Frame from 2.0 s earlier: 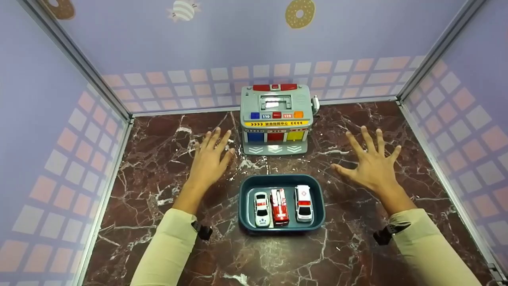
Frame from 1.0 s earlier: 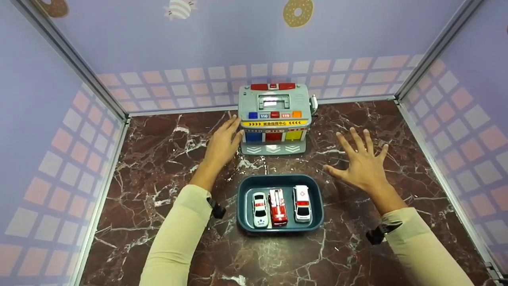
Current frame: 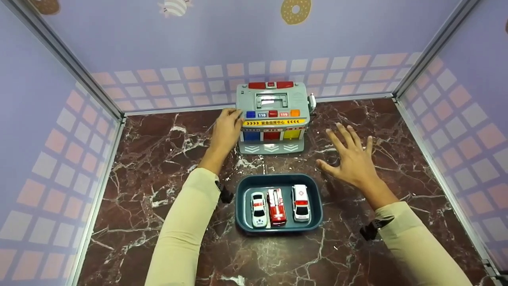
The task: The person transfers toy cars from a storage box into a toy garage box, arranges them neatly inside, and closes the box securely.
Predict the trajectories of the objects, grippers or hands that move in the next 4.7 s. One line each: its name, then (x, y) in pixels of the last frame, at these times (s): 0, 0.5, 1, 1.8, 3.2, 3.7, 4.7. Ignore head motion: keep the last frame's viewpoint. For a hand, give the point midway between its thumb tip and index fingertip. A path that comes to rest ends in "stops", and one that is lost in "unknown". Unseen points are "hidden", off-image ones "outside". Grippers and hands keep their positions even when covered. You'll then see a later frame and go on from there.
right hand: (320, 143) (313, 138) (304, 130) (294, 125) (300, 120) (299, 121) (295, 152)

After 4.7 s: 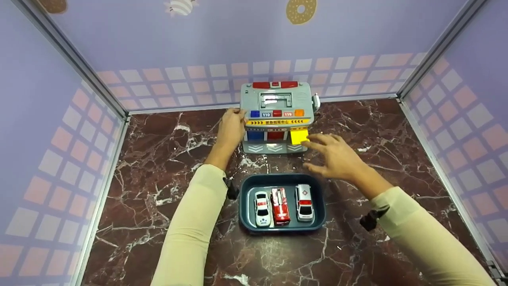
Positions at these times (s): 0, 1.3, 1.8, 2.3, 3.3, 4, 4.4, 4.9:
white toy ambulance: (304, 203) (304, 203) (303, 204) (303, 204) (308, 192) (321, 176) (327, 171) (327, 167)
right hand: (300, 151) (297, 203) (295, 205) (295, 205) (299, 192) (310, 177) (316, 171) (320, 166)

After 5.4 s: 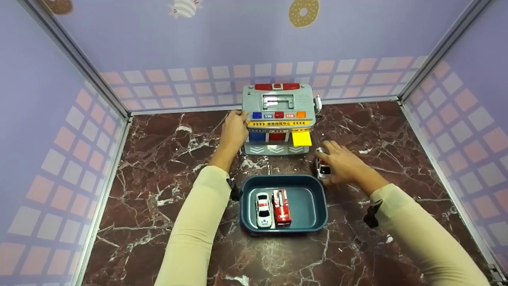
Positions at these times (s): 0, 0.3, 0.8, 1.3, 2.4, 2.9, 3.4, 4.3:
white toy ambulance: (323, 165) (318, 164) (309, 163) (303, 160) (299, 156) (298, 154) (297, 153) hidden
right hand: (315, 165) (309, 164) (300, 162) (294, 160) (294, 157) (295, 153) stops

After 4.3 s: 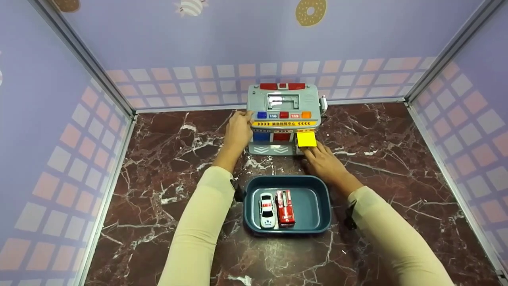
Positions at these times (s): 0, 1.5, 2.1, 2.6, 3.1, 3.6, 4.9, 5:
right hand: (302, 155) (300, 150) (301, 151) (302, 153) (313, 145) (308, 134) (299, 130) (299, 129)

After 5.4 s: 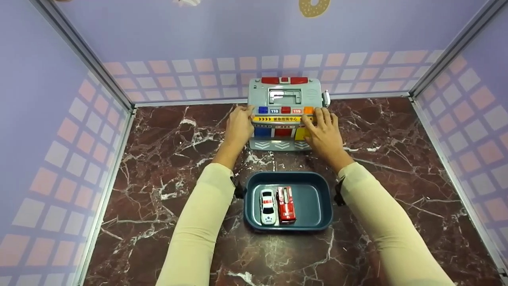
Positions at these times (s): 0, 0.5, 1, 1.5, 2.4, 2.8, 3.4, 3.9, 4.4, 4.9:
right hand: (301, 123) (301, 122) (301, 122) (301, 121) (301, 120) (302, 120) (300, 126) (294, 123) (277, 126) (277, 125)

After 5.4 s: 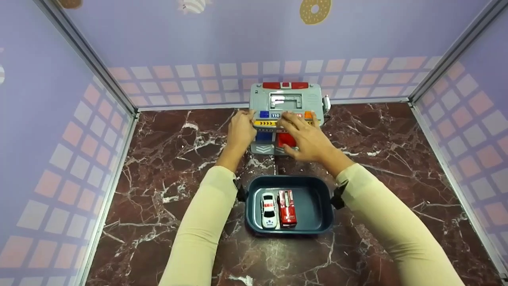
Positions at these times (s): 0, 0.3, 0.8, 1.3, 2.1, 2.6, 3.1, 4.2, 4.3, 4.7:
red toy fire truck: (287, 208) (287, 208) (287, 208) (287, 208) (286, 209) (287, 209) (290, 205) (303, 175) (304, 172) (305, 166)
right hand: (277, 130) (277, 138) (280, 163) (279, 188) (278, 210) (279, 210) (283, 205) (296, 175) (296, 172) (297, 166)

